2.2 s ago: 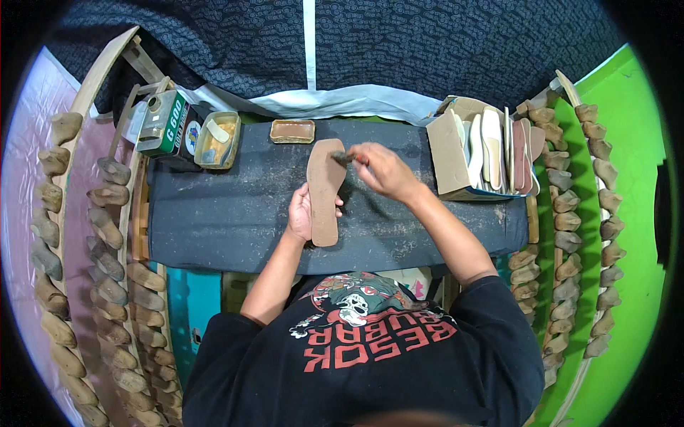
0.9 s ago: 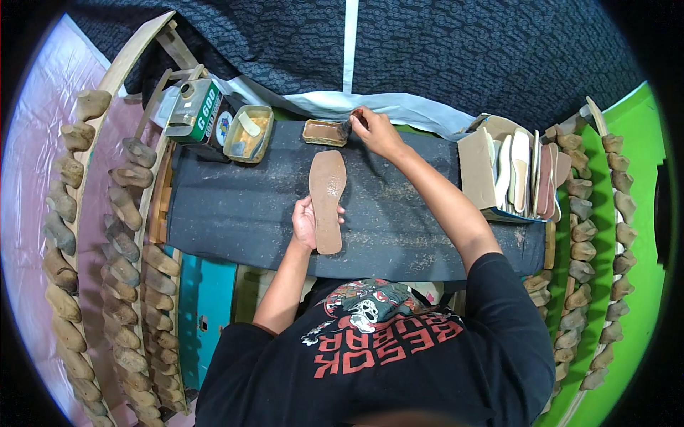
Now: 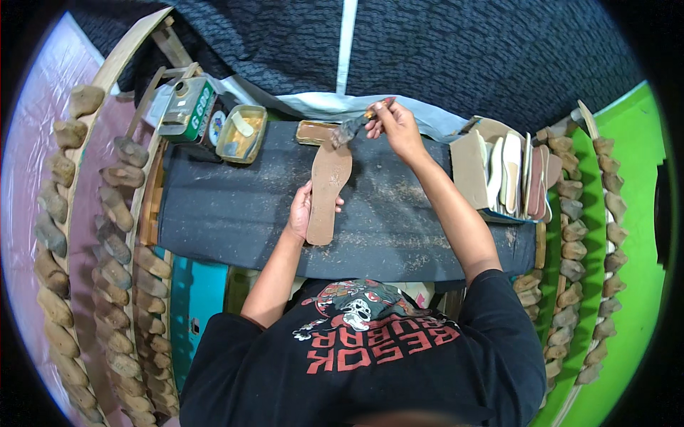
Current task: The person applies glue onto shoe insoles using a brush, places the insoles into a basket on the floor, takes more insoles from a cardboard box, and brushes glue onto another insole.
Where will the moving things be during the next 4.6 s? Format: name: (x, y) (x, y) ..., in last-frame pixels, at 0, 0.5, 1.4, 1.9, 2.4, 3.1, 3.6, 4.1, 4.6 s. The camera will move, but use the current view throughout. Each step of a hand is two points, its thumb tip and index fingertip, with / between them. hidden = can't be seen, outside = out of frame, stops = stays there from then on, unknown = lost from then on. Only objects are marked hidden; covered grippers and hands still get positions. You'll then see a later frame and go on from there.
brown and grey insole: (326, 192) (348, 185) (337, 192) (337, 191) (338, 194) (306, 205) (295, 215) (300, 201) (336, 193)
glue brush: (361, 121) (368, 163) (348, 179) (352, 172) (368, 146) (334, 115) (311, 123) (340, 101) (342, 140)
left hand: (308, 182)/(334, 180) (331, 171)/(355, 173) (320, 180)/(344, 181) (321, 182)/(348, 186) (319, 182)/(345, 184) (288, 192)/(312, 183) (274, 209)/(297, 200) (279, 192)/(304, 184) (316, 175)/(346, 177)
right hand: (376, 104)/(369, 112) (374, 163)/(374, 154) (354, 189)/(352, 179) (358, 181)/(357, 172) (373, 149)/(374, 141) (334, 106)/(337, 110) (308, 118)/(311, 116) (347, 88)/(344, 96) (345, 140)/(344, 131)

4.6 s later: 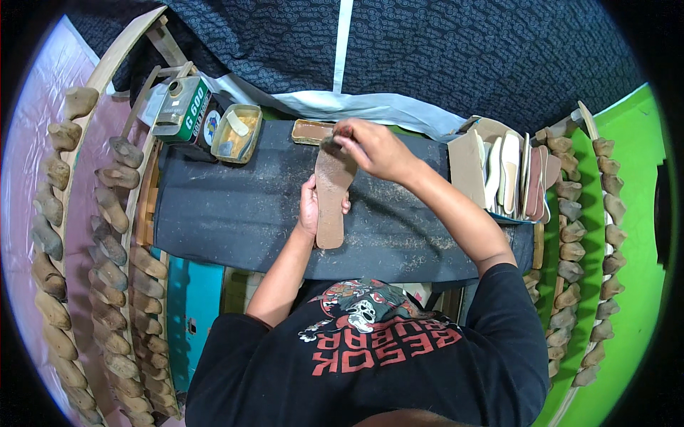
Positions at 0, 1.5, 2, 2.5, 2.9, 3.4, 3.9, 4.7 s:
brown and grey insole: (331, 193) (324, 197) (314, 203) (285, 202) (279, 193) (305, 164) (324, 151) (343, 159)
glue brush: (338, 141) (343, 157) (334, 153) (320, 125) (317, 116) (349, 125) (323, 186) (355, 146)
left hand: (312, 175)/(342, 177) (303, 183)/(333, 183) (293, 196)/(320, 189) (266, 201)/(289, 188) (259, 192)/(282, 181) (283, 157)/(312, 154) (300, 141)/(333, 141) (323, 142)/(349, 136)
right hand: (341, 141)/(340, 131) (348, 162)/(349, 153) (336, 151)/(337, 144) (316, 122)/(322, 119) (318, 110)/(324, 111) (366, 106)/(360, 117) (327, 192)/(327, 181) (362, 152)/(362, 140)

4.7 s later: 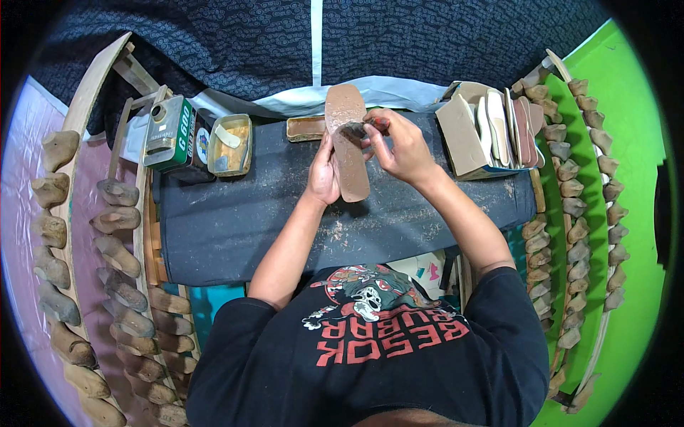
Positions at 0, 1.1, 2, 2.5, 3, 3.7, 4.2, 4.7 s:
brown and grey insole: (347, 146) (343, 154) (274, 180) (283, 173) (317, 127) (321, 122) (327, 122) (327, 127)
glue brush: (363, 129) (354, 134) (322, 117) (321, 107) (350, 128) (354, 162) (368, 155) (361, 169)
left hand: (324, 134)/(347, 123) (327, 138)/(351, 133) (253, 179)/(271, 159) (261, 169)/(281, 152) (290, 122)/(315, 110) (296, 117)/(327, 111) (302, 116)/(331, 111) (303, 120)/(331, 113)
right hand: (370, 134)/(369, 122) (355, 136)/(361, 130) (318, 114)/(323, 112) (329, 96)/(328, 102) (360, 118)/(360, 117) (359, 161)/(360, 150) (372, 154)/(373, 143) (365, 171)/(366, 159)

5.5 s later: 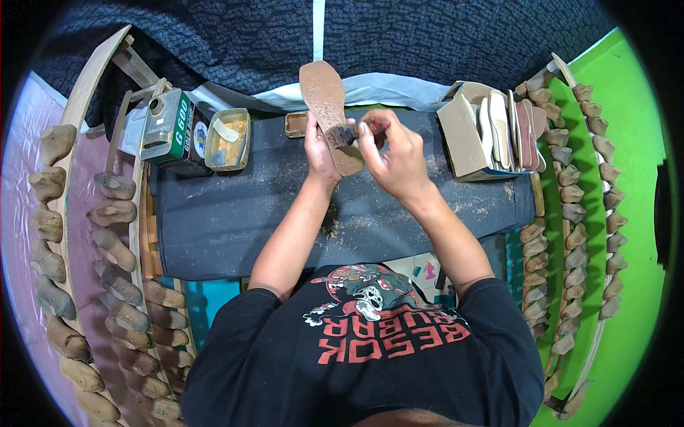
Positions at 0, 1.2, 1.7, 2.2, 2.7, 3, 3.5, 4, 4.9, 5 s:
brown and grey insole: (330, 118) (354, 143) (342, 152) (290, 178) (287, 167) (306, 153) (341, 154) (355, 152) (331, 233) (323, 248)
glue brush: (356, 131) (369, 170) (353, 156) (341, 116) (333, 118) stops
left hand: (305, 113)/(332, 102) (336, 130)/(359, 128) (324, 146)/(345, 141) (270, 179)/(292, 170) (264, 164)/(284, 153) (284, 149)/(307, 141) (320, 144)/(344, 142) (336, 152)/(337, 134) (268, 253)/(283, 226) (262, 270)/(275, 243)
right hand: (364, 130)/(367, 122) (377, 162)/(376, 152) (358, 168)/(356, 157) (357, 107)/(352, 111) (351, 109)/(348, 115) (371, 133)/(367, 135) (372, 181)/(356, 185) (390, 189)/(375, 190) (382, 208)/(373, 218) (374, 215)/(367, 224)

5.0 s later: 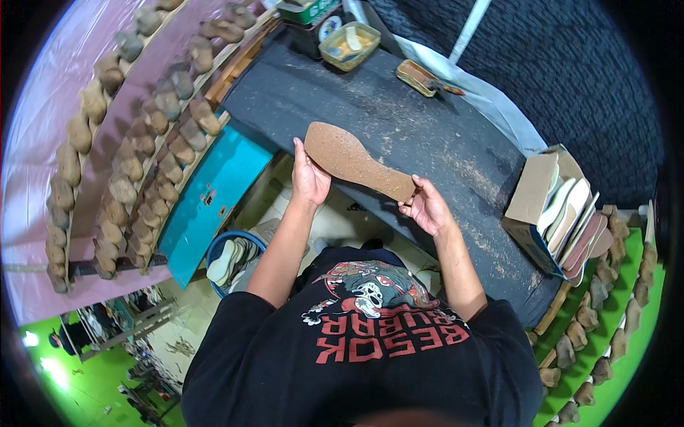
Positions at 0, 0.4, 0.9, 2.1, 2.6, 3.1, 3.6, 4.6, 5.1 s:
brown and grey insole: (356, 164) (302, 180) (259, 218) (240, 285) (249, 286) (258, 281) (262, 283) (261, 276) (264, 274)
left hand: (296, 138)/(323, 130) (244, 173)/(263, 164) (219, 239)/(225, 232) (220, 300)/(230, 294) (230, 300)/(234, 297) (249, 294)/(244, 292) (264, 299)/(251, 290) (271, 293)/(254, 278) (276, 292)/(257, 278)
right hand: (417, 176)/(405, 180) (362, 168)/(355, 176) (294, 174)/(295, 189) (245, 279)/(246, 276) (269, 273)/(260, 267) (279, 273)/(268, 268) (280, 279)/(274, 275) (275, 277)/(265, 272) (298, 271)/(293, 262)

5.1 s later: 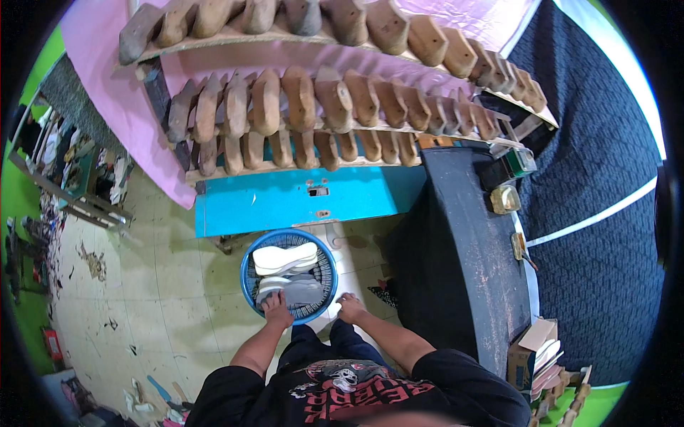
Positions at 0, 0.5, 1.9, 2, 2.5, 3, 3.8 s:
left hand: (293, 316)/(281, 291) (289, 319)/(280, 292) (468, 284)/(469, 283) (475, 277)/(476, 278) (516, 291)/(517, 293) (552, 334)/(549, 330) (540, 369)/(535, 368)
right hand: (341, 313)/(337, 302) (365, 338)/(365, 331) (474, 306)/(473, 299) (482, 303)/(480, 297) (520, 313)/(521, 311) (537, 363)/(542, 363) (541, 371)/(538, 385)

